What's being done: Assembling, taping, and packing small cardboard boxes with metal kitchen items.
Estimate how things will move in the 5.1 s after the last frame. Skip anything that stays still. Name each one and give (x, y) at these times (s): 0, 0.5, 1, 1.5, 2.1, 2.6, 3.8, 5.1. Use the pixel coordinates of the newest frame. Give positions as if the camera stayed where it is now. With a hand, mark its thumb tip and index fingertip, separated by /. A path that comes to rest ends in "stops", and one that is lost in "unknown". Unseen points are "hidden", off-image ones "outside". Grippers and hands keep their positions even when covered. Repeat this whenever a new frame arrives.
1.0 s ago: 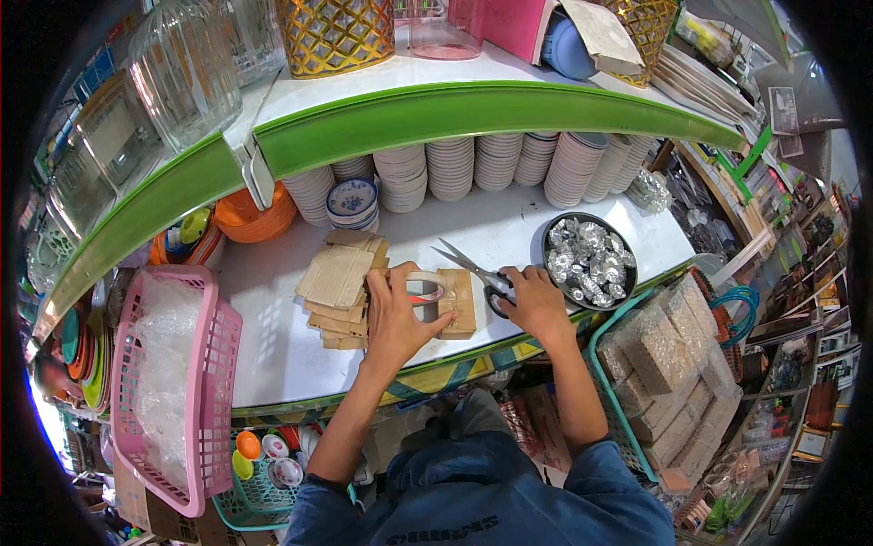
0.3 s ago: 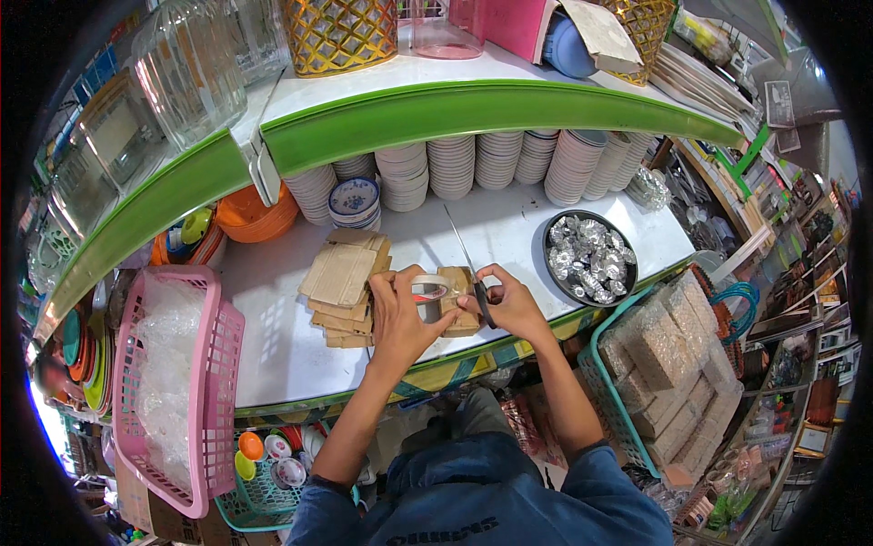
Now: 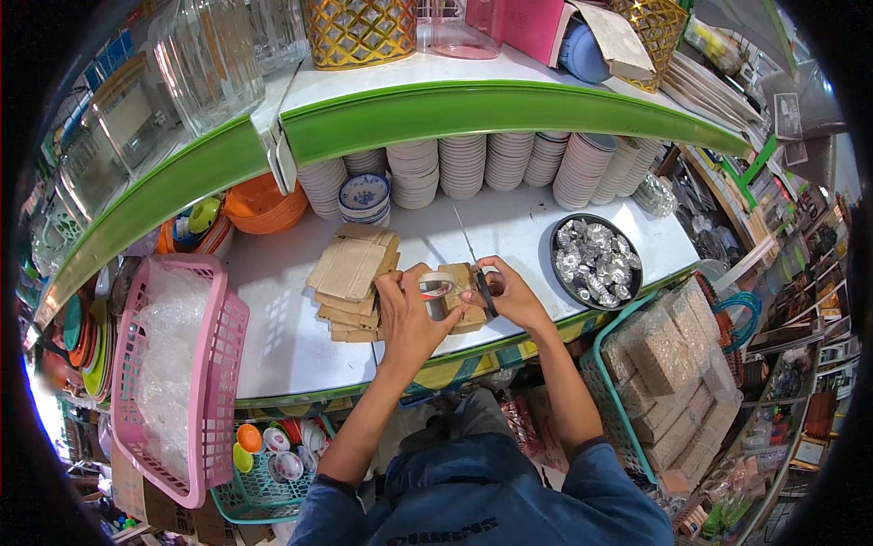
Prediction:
black-handled scissors: (479, 277) (472, 269) (492, 282) (517, 319) (492, 324) (478, 324) (514, 265) (480, 262)
roll of clear tape: (436, 291) (433, 291) (432, 290) (432, 287) (433, 283) (434, 285) (418, 281) (430, 294)
right hand: (462, 296)/(474, 270) (460, 285)/(472, 266) (495, 278)/(490, 301) (530, 305)/(525, 346) (502, 314)/(490, 351) (482, 320)/(474, 350) (516, 268)/(501, 291) (475, 292)/(471, 283)

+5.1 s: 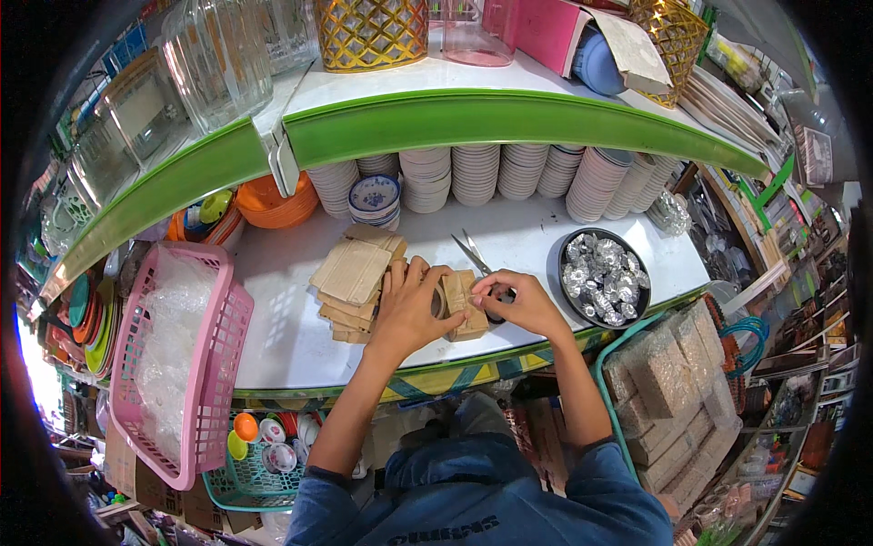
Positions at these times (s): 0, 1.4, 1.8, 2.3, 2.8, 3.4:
roll of clear tape: (434, 300) hidden hidden (409, 310) stops
small brown cardboard box: (464, 304) (464, 306) (466, 313) (468, 315) (355, 381) (205, 444)
left hand: (463, 317)/(445, 274) (462, 324)/(451, 273) (464, 333)/(455, 278) (469, 337)/(448, 278) (375, 400)/(329, 366) (216, 458)/(193, 438)
right hand: (478, 302)/(476, 292) (461, 302)/(472, 273) (463, 309)/(472, 278) (466, 313)/(474, 275) (357, 390)/(340, 329) (196, 454)/(166, 411)

